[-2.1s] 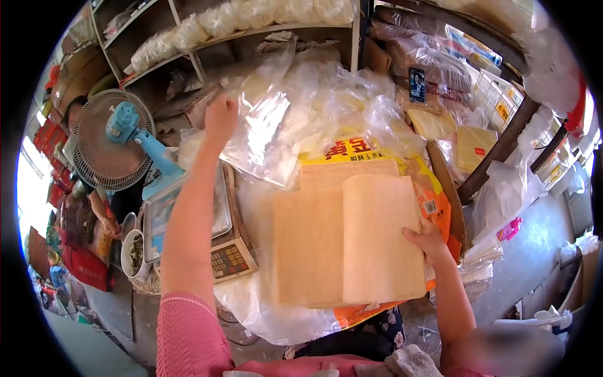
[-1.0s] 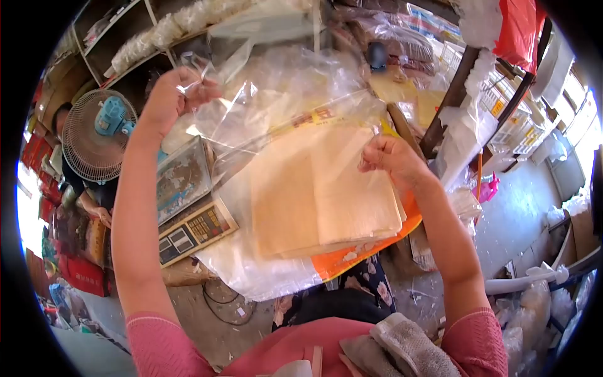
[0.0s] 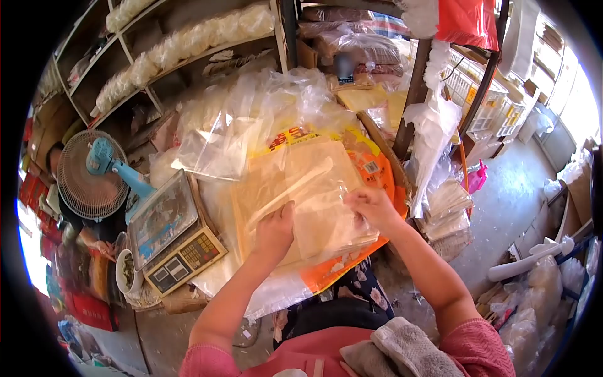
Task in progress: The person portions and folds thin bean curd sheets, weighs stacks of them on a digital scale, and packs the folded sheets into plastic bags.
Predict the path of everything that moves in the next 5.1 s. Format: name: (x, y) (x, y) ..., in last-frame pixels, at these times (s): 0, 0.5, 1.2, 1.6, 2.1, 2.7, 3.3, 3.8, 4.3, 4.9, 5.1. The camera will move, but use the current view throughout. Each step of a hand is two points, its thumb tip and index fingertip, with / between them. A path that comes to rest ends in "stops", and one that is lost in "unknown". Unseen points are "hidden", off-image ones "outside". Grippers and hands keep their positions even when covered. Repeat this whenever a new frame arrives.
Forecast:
clear plastic bag: (306, 193) (325, 185) (249, 203) (285, 204) (301, 192) (330, 191) (333, 199) (325, 210) (329, 219) (338, 208) (346, 199)
folded bean curd sheets: (332, 203) (356, 207) (375, 247) (363, 254) (360, 251) (347, 261) (343, 239) (332, 232) (336, 225) (340, 211) (350, 199)
batch of bean curd sheets: (264, 203) (264, 203) (264, 203) (264, 203) (264, 203) (264, 203) (264, 203) (264, 203) (264, 203) (272, 215) (273, 214)
left hand: (286, 219)/(291, 206) (332, 214)/(331, 198) (276, 210)/(272, 192) (308, 188)/(305, 184) (331, 186)/(330, 187) (353, 226)/(357, 218) (299, 275)/(312, 266) (324, 266)/(320, 256) (316, 294)/(321, 291) (245, 208)/(242, 207) (246, 210)/(244, 206)
right hand: (347, 198)/(350, 205) (370, 204)/(374, 203) (408, 238)/(399, 236) (395, 250)/(390, 232) (375, 237)/(371, 223) (366, 241)/(360, 232) (371, 232)/(362, 222) (383, 262)/(367, 249) (363, 267)/(359, 255) (370, 247)/(365, 236) (370, 230)/(367, 219)

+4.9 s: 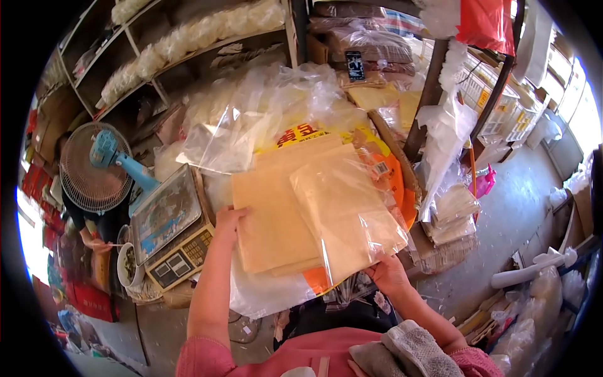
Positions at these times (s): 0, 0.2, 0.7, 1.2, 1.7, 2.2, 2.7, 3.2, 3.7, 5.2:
clear plastic bag: (347, 212) (355, 203) (318, 206) (310, 245) (310, 245) (310, 245) (310, 245) (308, 222) (312, 214) (312, 192)
folded bean curd sheets: (349, 215) (360, 203) (312, 217) (312, 217) (312, 217) (312, 217) (312, 217) (312, 217) (312, 217) hidden
batch of bean curd sheets: (278, 215) (278, 215) (172, 121) (300, 146) (340, 136) (345, 221) (413, 212) (375, 303) (351, 272) (315, 192)
left hand: (249, 207)/(247, 205) (251, 210)/(249, 205) (152, 192)/(147, 180) (240, 199)/(232, 193) (347, 208)/(332, 174) (324, 201)/(305, 174) (387, 290)/(374, 254) (302, 254)/(299, 253) (291, 262)/(289, 259) (344, 246)/(354, 209)
right hand: (377, 252)/(372, 241) (378, 236)/(375, 224) (333, 258)/(328, 237) (374, 167)/(373, 154) (348, 214)/(351, 162) (386, 209)/(378, 195) (452, 193)/(444, 185) (371, 288)/(360, 279) (362, 236)/(355, 236) (348, 234)/(341, 231)

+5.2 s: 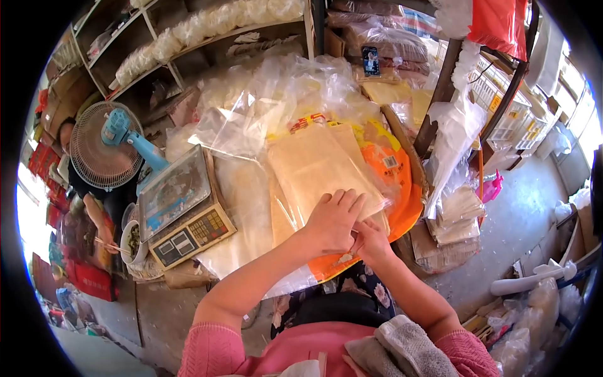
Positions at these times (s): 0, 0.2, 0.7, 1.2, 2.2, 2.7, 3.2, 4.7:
clear plastic bag: (322, 174) (328, 178) (324, 175) (347, 142) (324, 192) stops
batch of bean curd sheets: (325, 177) (329, 178) (324, 174) (345, 140) (323, 185) stops
left hand: (349, 231)/(362, 195) (346, 227)/(350, 205) (355, 219)/(359, 208) (353, 211)/(356, 205) (287, 257)/(292, 261) (280, 243)/(291, 258) (286, 245)/(289, 255) (288, 253)/(288, 248)
right hand: (354, 221)/(348, 217) (356, 217)/(349, 212) (356, 212)/(349, 210) (343, 182)/(351, 186) (354, 255)/(356, 253) (292, 258)/(297, 254) (350, 273)/(357, 271) (368, 267)/(346, 233)

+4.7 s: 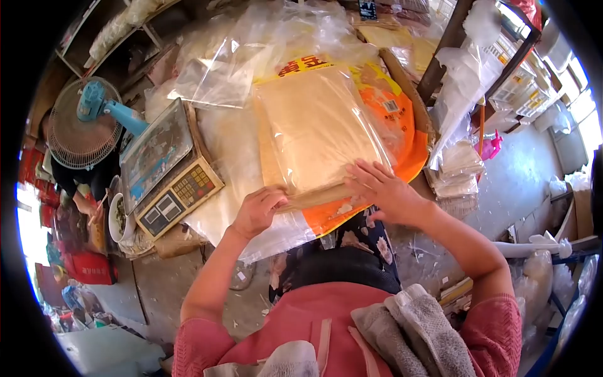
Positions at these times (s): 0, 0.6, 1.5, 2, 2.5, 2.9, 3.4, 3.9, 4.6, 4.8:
clear plastic bag: (318, 134) (319, 131) (312, 125) (434, 195) (473, 172) (464, 155) stops
batch of bean curd sheets: (318, 132) (319, 129) (312, 125) (435, 195) (472, 171) (464, 155) stops
left hand: (282, 207)/(283, 201) (273, 180)/(276, 190) (272, 182)/(275, 166) (386, 220)/(383, 195) (358, 224)/(356, 214) (334, 173)/(329, 151) unknown
right hand: (373, 220)/(349, 181) (376, 169)/(377, 168) (355, 128)/(357, 121) (455, 245)/(447, 227) (481, 194)/(485, 187) (513, 142)/(516, 129) unknown

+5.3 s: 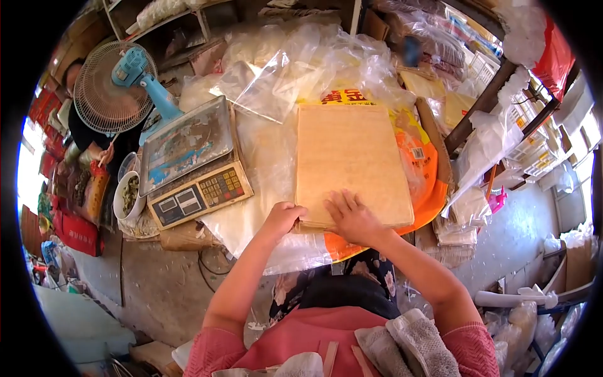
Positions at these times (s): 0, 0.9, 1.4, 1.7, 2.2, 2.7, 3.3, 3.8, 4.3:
flat stack of bean curd sheets: (351, 166) (374, 169) (373, 180) (293, 131) (186, 150) stops
left hand: (306, 209)/(302, 218) (326, 221)/(330, 203) (313, 160)/(323, 160) (246, 154)/(249, 138) (174, 173)/(172, 168) (223, 216)/(224, 206) (239, 213)/(240, 205) (220, 170)/(215, 153) (223, 170)/(218, 158)
right hand: (329, 229)/(329, 200) (372, 148)/(366, 135) (387, 222)/(370, 197) (367, 220)/(355, 190) (357, 228)/(349, 208) (337, 217)/(334, 207) (265, 163)/(269, 158) (242, 153)/(241, 149) (238, 146)/(242, 145)

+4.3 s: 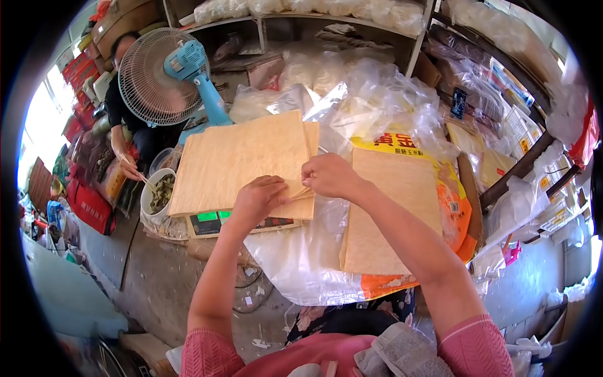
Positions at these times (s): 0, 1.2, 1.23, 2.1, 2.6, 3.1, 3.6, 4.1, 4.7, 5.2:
single bean curd sheet: hidden hidden hidden (245, 160) (242, 158) (241, 125) (143, 78) (165, 81) (133, 82) outside
left hand: (288, 201)/(284, 187) (292, 190)/(289, 189) (292, 190)/(288, 189) (280, 184)/(277, 186) (274, 180)/(273, 174) (216, 110)/(213, 107) (94, 57)/(90, 63) (123, 54)/(114, 60) (85, 55)/(80, 65) unknown
right hand: (308, 180)/(310, 180) (298, 177)/(301, 159) (298, 178)/(302, 157) (305, 184)/(312, 160) (297, 180)/(299, 167) (299, 185)/(298, 173) (291, 186)/(294, 173) (275, 185)/(265, 165) (273, 189)/(263, 168) (269, 184)/(262, 167)

